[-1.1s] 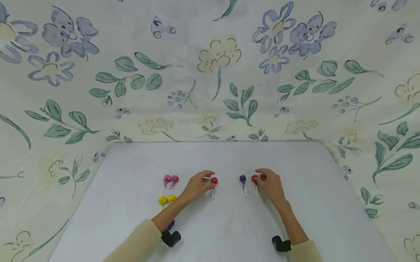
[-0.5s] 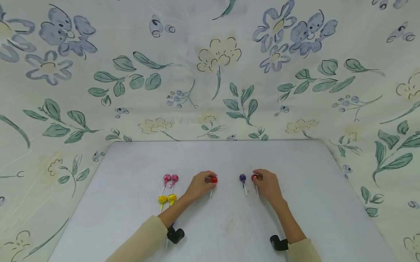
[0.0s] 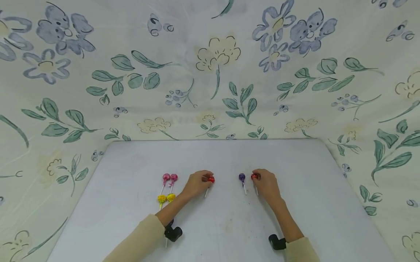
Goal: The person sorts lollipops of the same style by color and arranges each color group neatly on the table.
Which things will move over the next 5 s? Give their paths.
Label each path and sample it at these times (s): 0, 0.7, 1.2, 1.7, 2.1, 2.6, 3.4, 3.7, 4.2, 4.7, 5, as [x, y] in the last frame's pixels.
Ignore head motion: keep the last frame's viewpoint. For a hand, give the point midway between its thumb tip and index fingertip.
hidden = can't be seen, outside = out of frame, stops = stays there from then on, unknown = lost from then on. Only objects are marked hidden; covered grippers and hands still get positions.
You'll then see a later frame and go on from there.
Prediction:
red lollipop: [211, 181] [193, 179] stops
red lollipop: [254, 179] [254, 179] [249, 174] [224, 173] [207, 178] [199, 179] stops
left hand: [202, 178] [184, 174] [182, 174] [182, 174] [183, 174] [183, 174] [183, 174] [182, 174] [182, 173] [182, 173] [179, 171]
right hand: [242, 175] [241, 175] [237, 170] [214, 168] [198, 174] [190, 174] stops

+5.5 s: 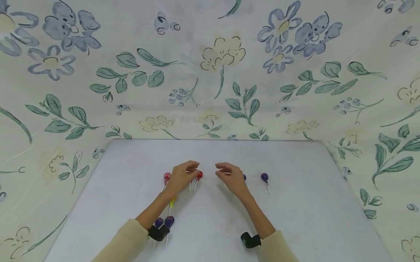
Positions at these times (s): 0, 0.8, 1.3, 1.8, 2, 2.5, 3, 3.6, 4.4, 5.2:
small purple lollipop: [244, 178] [244, 178] [244, 178] [244, 178] [244, 178] [243, 180] [243, 180] [243, 179] [226, 187] [189, 193]
left hand: [189, 168] [214, 175] [225, 178] [229, 175] [231, 175] [232, 175] [233, 175] [233, 176] [216, 183] [179, 189]
right hand: [206, 168] [245, 169] [256, 172] [255, 174] stops

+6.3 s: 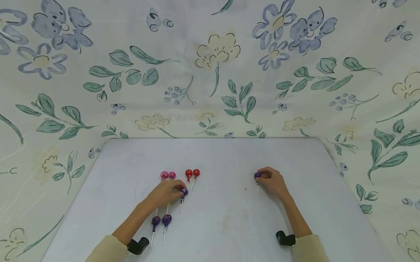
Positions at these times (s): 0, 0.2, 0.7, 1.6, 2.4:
small purple lollipop: [257, 178] [249, 178] [217, 186] [195, 194] [192, 194]
right hand: [246, 175] [237, 175] [207, 183] [184, 191] [182, 192]

